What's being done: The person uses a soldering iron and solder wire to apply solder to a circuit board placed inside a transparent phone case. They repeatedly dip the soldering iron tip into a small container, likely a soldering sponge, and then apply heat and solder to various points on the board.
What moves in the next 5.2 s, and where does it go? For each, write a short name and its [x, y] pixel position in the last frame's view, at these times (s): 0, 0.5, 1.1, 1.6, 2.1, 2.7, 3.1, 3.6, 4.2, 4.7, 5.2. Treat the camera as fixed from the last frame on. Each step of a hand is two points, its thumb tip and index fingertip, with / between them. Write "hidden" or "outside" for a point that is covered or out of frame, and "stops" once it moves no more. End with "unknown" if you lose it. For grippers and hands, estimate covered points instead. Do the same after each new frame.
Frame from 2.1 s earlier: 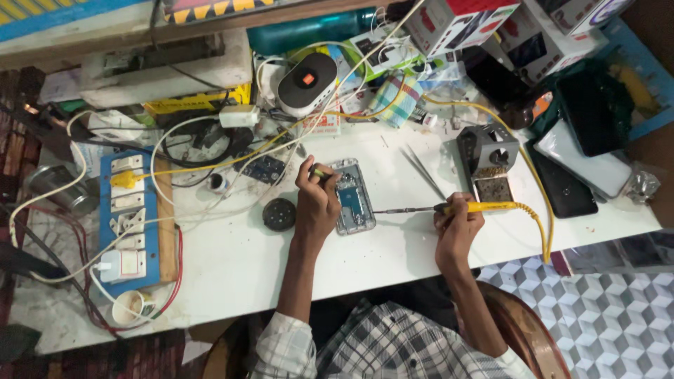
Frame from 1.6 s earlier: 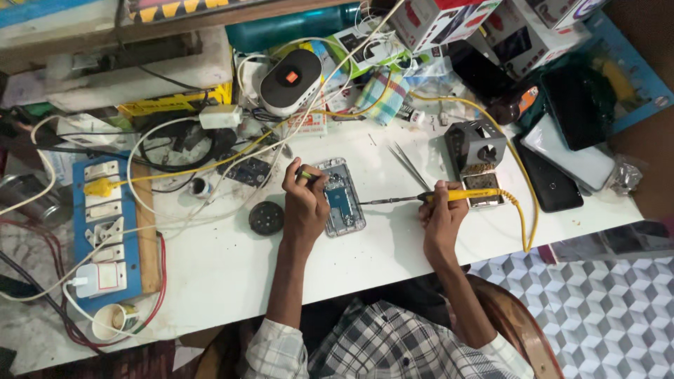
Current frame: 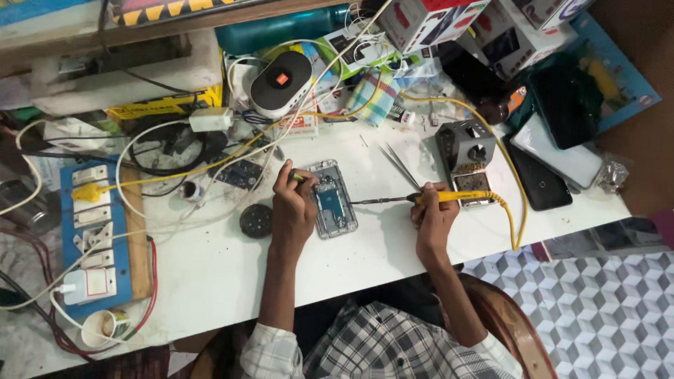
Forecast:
left hand: [308, 182]/[287, 162] [312, 183]/[301, 173] [305, 181]/[277, 161] [307, 181]/[282, 162] [310, 180]/[283, 158] [305, 182]/[279, 164] [308, 180]/[282, 161] [308, 182]/[281, 163] [307, 180]/[279, 160] [316, 179]/[288, 157] [316, 179]/[289, 157]

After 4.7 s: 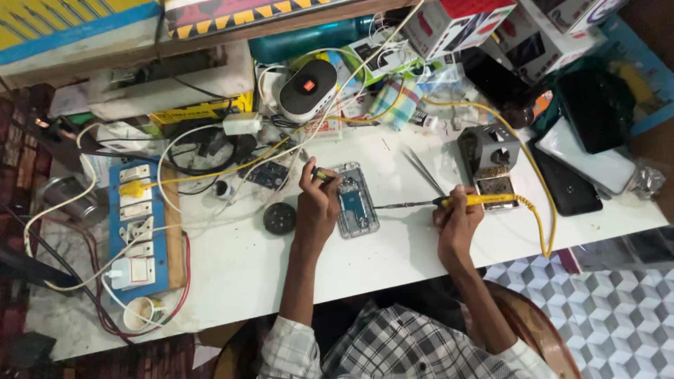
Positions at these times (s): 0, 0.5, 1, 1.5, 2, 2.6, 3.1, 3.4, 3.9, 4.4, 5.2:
yellow soldering iron: [448, 201] [447, 198] [443, 202] [444, 199] [444, 194] [441, 195] [443, 195] [440, 197] [442, 198] [435, 199] [436, 194]
right hand: [460, 186]/[456, 197] [461, 183]/[456, 197] [455, 184]/[448, 200] [456, 182]/[450, 190] [455, 175]/[451, 188] [453, 177]/[448, 188] [455, 180]/[449, 191] [450, 181]/[447, 195] [452, 180]/[451, 193] [445, 182]/[443, 195] [448, 176]/[442, 190]

